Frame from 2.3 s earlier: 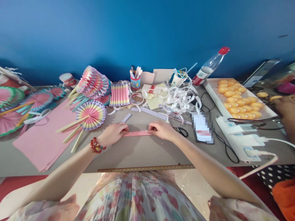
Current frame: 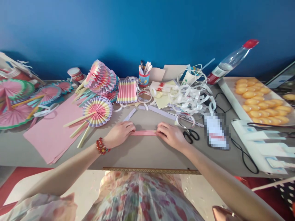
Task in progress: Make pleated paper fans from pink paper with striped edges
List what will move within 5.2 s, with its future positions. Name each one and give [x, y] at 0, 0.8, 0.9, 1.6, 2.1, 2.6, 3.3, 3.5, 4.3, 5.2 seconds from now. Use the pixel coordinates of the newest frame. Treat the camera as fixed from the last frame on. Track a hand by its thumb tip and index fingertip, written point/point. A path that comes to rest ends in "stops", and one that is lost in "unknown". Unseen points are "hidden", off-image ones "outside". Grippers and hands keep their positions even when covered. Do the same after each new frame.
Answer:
pleated pink paper with striped edges: [145, 133] [147, 132] [146, 133] [145, 137] [146, 139] [147, 139] [146, 140] [146, 140] [147, 135] [148, 125]
left hand: [132, 130]/[135, 132] [128, 136]/[139, 132] [130, 138]/[139, 133] [132, 135]/[136, 134] [135, 139]/[139, 134] [136, 139]/[136, 140] [134, 139]/[136, 138] [133, 139]/[134, 141] [137, 129]/[141, 119] [156, 138]/[155, 140]
right hand: [157, 132]/[157, 134] [164, 133]/[155, 132] [163, 134]/[155, 133] [158, 139]/[157, 137] [155, 140]/[156, 141] [159, 140]/[158, 144] [160, 143]/[158, 146] [160, 143]/[159, 147] [158, 138]/[158, 140] [158, 142]/[160, 144]

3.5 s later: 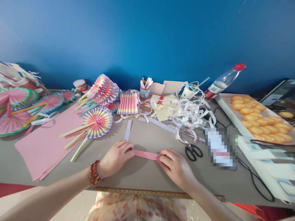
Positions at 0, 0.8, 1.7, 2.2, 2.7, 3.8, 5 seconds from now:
pleated pink paper with striped edges: [147, 155] [147, 149] [149, 138] [148, 137] [147, 134] [136, 123] [140, 125]
black-handled scissors: [190, 147] [190, 147] [190, 147] [190, 150] [204, 158] [155, 151] [154, 152]
left hand: [132, 154]/[133, 156] [137, 143]/[142, 132] [157, 153]/[156, 155] [155, 150]/[154, 150] [151, 146]/[152, 148] [142, 135]/[143, 136] [146, 137]/[146, 139]
right hand: [161, 159]/[160, 164] [159, 153]/[159, 156] [159, 158]/[161, 161] [196, 156]/[196, 154] [207, 163]/[206, 163] [157, 161]/[155, 158] [153, 161]/[156, 159]

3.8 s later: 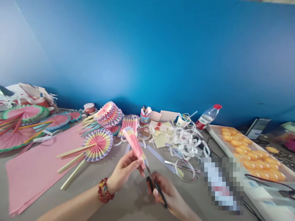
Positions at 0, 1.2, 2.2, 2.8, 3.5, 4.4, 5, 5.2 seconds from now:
pleated pink paper with striped edges: [136, 148] [139, 150] [139, 150] [139, 150] [140, 152] [140, 153] [140, 155] [141, 156]
left hand: [141, 160]/[142, 162] [144, 162]/[144, 166] [144, 163]/[144, 166] [144, 163]/[143, 166] [146, 165]/[145, 168] [142, 161]/[145, 164] [143, 161]/[144, 164] [144, 162]/[144, 165]
right hand: [155, 191]/[152, 189] [151, 191]/[153, 190] [148, 190]/[155, 191] [147, 189]/[157, 190] [148, 190]/[155, 192] [147, 190]/[157, 190] [153, 194]/[153, 193] [153, 195]/[153, 194]

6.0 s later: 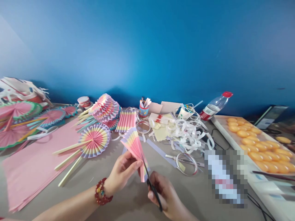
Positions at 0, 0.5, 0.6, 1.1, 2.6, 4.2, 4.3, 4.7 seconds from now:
pleated pink paper with striped edges: [138, 153] [138, 154] [138, 154] [137, 156] [139, 160] [139, 160] [137, 156] [144, 167]
black-handled scissors: [149, 180] [149, 180] [149, 179] [148, 180] [149, 181] [149, 184] [149, 180] [171, 167]
left hand: [140, 162]/[143, 162] [140, 162]/[143, 162] [140, 162]/[143, 162] [137, 159]/[140, 154] [141, 163]/[143, 165] [139, 162]/[139, 162] [136, 159]/[136, 159] [144, 170]/[145, 167]
right hand: [149, 194]/[153, 192] [147, 192]/[155, 192] [147, 192]/[155, 191] [145, 193]/[154, 192] [145, 195]/[154, 193] [148, 199]/[153, 193] [151, 196]/[152, 191] [160, 173]/[160, 163]

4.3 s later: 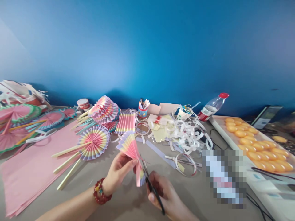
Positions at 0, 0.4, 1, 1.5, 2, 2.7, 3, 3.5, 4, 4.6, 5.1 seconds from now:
pleated pink paper with striped edges: [136, 157] [143, 167] [150, 177] [148, 177] [142, 163] [139, 164] [140, 166] [142, 169] stops
black-handled scissors: [149, 180] [170, 168] [158, 183] [159, 182] [159, 176] [156, 183] [156, 185] [155, 184] [154, 184] [155, 187] [155, 187]
left hand: [136, 160]/[135, 160] [144, 171]/[145, 168] [151, 180]/[152, 184] [147, 170]/[146, 176] [139, 157]/[138, 163] [136, 157]/[135, 156] [138, 160]/[136, 160] [140, 163]/[139, 165] [140, 165]/[139, 165] [141, 162]/[142, 165] [140, 163]/[143, 166]
right hand: [150, 197]/[151, 192] [160, 174]/[159, 164] [151, 185]/[157, 179] [151, 184]/[157, 181] [155, 188]/[161, 183] [156, 197]/[165, 189] [155, 199]/[164, 190] [152, 196]/[160, 191] [153, 197]/[162, 191] [157, 197]/[158, 194] [158, 200]/[159, 200]

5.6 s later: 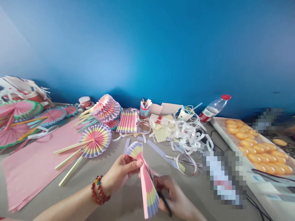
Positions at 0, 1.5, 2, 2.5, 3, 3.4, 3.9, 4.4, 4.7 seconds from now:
left hand: [142, 163]/[144, 166] [142, 165]/[140, 162] [142, 165]/[140, 165] [142, 167]/[141, 166] [142, 167]/[140, 167] [143, 167]/[142, 166] [143, 168]/[141, 170] [142, 167]/[141, 167] [141, 166]/[138, 167]
right hand: [153, 202]/[160, 197] [154, 202]/[160, 197] [155, 199]/[160, 196] [154, 199]/[158, 195] [156, 199]/[159, 195] [155, 199]/[157, 196] [156, 201]/[157, 196] [155, 200]/[157, 196] [155, 209]/[156, 201]

